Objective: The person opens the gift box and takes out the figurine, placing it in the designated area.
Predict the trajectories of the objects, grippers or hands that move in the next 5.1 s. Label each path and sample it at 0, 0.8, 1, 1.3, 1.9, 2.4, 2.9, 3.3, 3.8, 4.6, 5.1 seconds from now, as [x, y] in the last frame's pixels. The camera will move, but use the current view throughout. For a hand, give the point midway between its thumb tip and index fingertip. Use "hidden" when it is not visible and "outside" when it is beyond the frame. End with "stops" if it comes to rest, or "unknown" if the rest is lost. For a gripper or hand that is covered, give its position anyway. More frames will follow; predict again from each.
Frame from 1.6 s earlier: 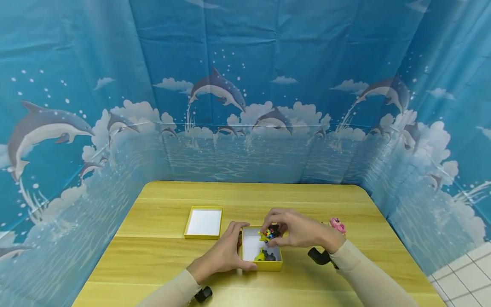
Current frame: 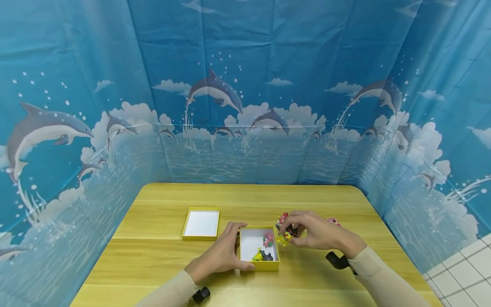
black cat figurine: [289, 234] [289, 240] [290, 241] [290, 243] [289, 244] [289, 244] [287, 246] [287, 246] [287, 246] hidden hidden
right hand: [292, 238] [291, 242] [292, 245] [293, 247] [292, 248] [292, 248] [293, 245] [291, 240] [277, 243] [262, 257] [260, 253]

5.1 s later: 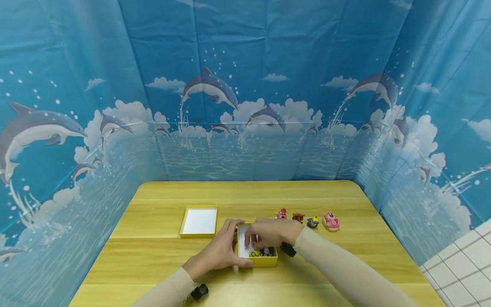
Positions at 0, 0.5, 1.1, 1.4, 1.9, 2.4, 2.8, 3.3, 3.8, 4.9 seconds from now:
yellow-green alien figurine: [255, 252] [255, 252] [252, 251] [252, 250] [252, 248] [251, 244] [251, 243] [248, 239] [250, 235] [255, 232]
right hand: [258, 249] [258, 250] [259, 253] [258, 250] [259, 247] [259, 244] [258, 242] [256, 237] stops

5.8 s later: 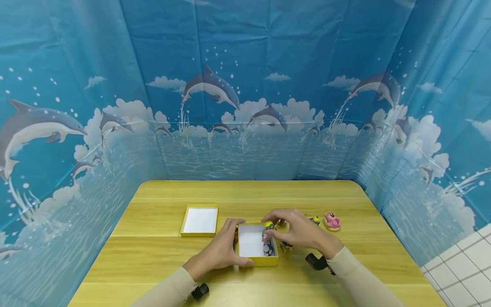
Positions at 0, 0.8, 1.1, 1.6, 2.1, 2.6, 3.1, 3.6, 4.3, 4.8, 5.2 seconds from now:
yellow-green alien figurine: [269, 227] [285, 227] [289, 228] [296, 229] [301, 230] [304, 234] [304, 239] [304, 242] stops
right hand: [271, 228] [287, 229] [291, 229] [297, 228] [303, 229] [307, 234] [306, 240] [306, 243] [306, 244] [306, 242] [304, 235]

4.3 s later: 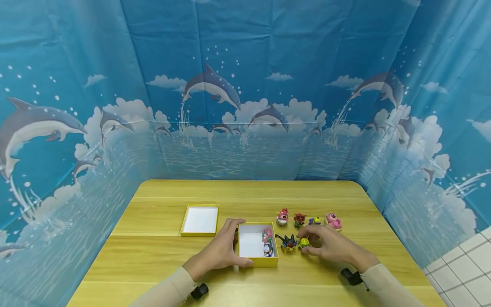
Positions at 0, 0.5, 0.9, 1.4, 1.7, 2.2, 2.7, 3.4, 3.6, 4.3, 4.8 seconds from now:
dark blue and white figurine: [268, 250] [268, 250] [268, 250] [268, 250] [268, 250] [268, 250] [268, 250] [265, 250] [260, 250] [255, 246] [254, 243]
right hand: [306, 245] [307, 243] [305, 236] [291, 232] [281, 237] [270, 244] [270, 250] [268, 251] [265, 251] [261, 246] [260, 243]

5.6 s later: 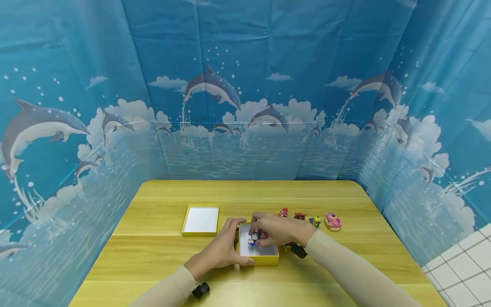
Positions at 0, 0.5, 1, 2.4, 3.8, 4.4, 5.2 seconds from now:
dark blue and white figurine: [254, 238] [255, 238] [258, 237] [266, 229] [314, 226] [320, 234] [321, 240]
right hand: [260, 240] [262, 239] [265, 239] [271, 231] [316, 226] [324, 235] [323, 242]

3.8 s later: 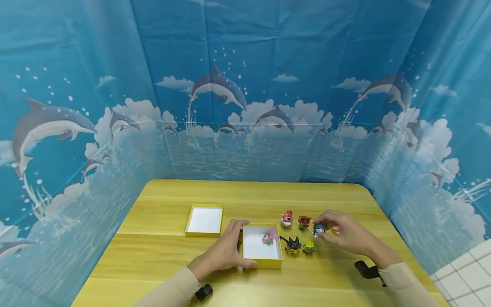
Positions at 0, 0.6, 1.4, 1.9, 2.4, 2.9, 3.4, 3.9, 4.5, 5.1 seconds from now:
dark blue and white figurine: [319, 229] [325, 238] [326, 244] [324, 245] [324, 244] [324, 246] [324, 246] hidden hidden hidden
right hand: [321, 230] [329, 239] [328, 246] [326, 247] [326, 246] [328, 241] [316, 231] [281, 234] [274, 243] [268, 241]

